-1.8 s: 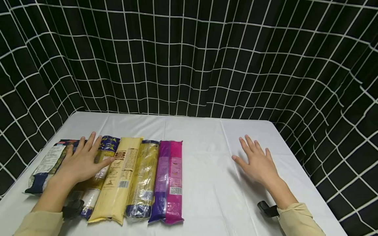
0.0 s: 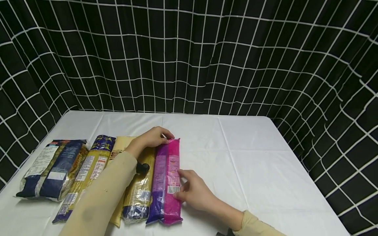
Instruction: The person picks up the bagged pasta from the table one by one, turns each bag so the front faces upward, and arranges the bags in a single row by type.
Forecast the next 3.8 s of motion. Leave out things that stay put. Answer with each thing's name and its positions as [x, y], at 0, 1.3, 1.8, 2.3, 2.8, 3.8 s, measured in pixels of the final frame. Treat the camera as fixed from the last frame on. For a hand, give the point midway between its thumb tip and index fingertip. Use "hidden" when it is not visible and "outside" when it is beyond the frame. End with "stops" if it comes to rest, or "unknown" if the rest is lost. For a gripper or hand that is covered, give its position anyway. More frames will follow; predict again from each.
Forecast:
pink and purple spaghetti bag: [166, 178] [172, 174] [169, 174] [161, 174] [159, 174] [170, 172]
left hand: [181, 138] [185, 134] [178, 133] [171, 137] stops
right hand: [185, 175] [186, 164] [179, 169] [171, 170] [182, 163] [189, 157]

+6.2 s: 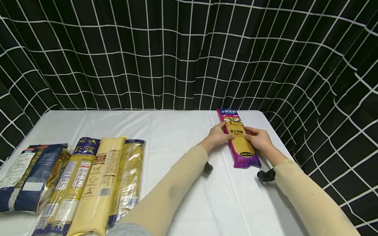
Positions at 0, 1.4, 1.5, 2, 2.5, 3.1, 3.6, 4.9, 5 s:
clear La Sicilia spaghetti bag: [128, 181] [128, 181] [129, 181] [127, 182] [128, 180] [133, 178] [132, 178] [139, 167] [139, 167]
left hand: [235, 127] [152, 138] [151, 141] [152, 143] [152, 138] [156, 130] [155, 129] [159, 127] [157, 126]
right hand: [248, 129] [158, 168] [152, 173] [145, 177] [151, 165] [152, 162] [154, 154] [165, 145] [165, 146]

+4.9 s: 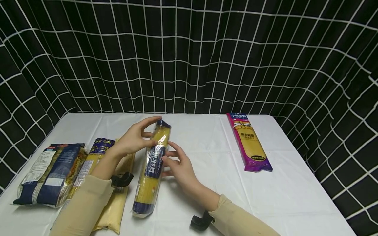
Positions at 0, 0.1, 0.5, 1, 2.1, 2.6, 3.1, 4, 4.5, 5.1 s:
clear La Sicilia spaghetti bag: [152, 167] [152, 166] [149, 165] [163, 159] [221, 137] stops
left hand: [170, 128] [169, 128] [162, 128] [169, 136] [219, 124] [224, 125] [223, 126] [218, 125] [180, 126] [141, 134]
right hand: [176, 146] [177, 147] [173, 150] [184, 143] [231, 127] [236, 127] [234, 128] [233, 128] [196, 142] [143, 164]

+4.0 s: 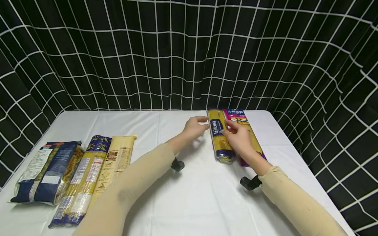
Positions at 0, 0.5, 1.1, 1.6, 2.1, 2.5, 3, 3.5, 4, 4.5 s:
left hand: [214, 121] [177, 123] [138, 131] [137, 135] [138, 137] [136, 132] [137, 130] [146, 128] [145, 130] [141, 127]
right hand: [229, 124] [192, 138] [141, 161] [133, 167] [135, 165] [137, 159] [137, 159] [137, 156] [133, 155] [141, 149]

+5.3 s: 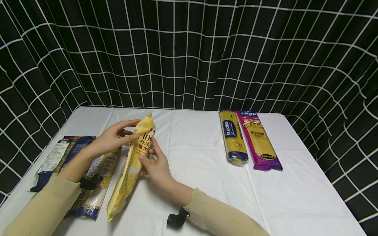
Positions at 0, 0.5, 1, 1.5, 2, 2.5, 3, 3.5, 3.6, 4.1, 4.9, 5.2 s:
pale yellow spaghetti bag: [132, 166] [129, 163] [127, 162] [130, 161] [147, 155] [181, 143] [204, 133] [211, 134] stops
left hand: [152, 127] [150, 134] [146, 131] [147, 132] [159, 130] [185, 123] [205, 116] [213, 119] [212, 119] [212, 121] [209, 123] [198, 121]
right hand: [158, 143] [159, 141] [160, 146] [160, 142] [173, 136] [199, 128] [220, 121] [225, 122] [224, 123] [224, 123] [224, 127] [215, 129]

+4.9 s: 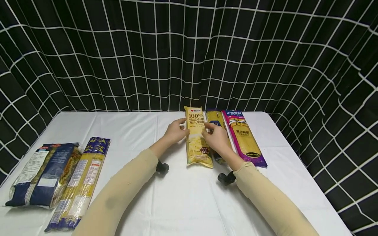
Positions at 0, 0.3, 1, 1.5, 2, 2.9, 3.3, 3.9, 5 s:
spaghetti bag with navy patterned ends: [82, 180] [82, 180] [82, 180] [81, 179] [80, 179] [90, 174] [104, 171] stops
left hand: [196, 123] [184, 122] [129, 128] [119, 140] [118, 140] [124, 131] [130, 126] [133, 127] [127, 126]
right hand: [210, 126] [201, 129] [145, 152] [114, 172] [111, 170] [116, 162] [124, 160] [121, 157] [130, 150]

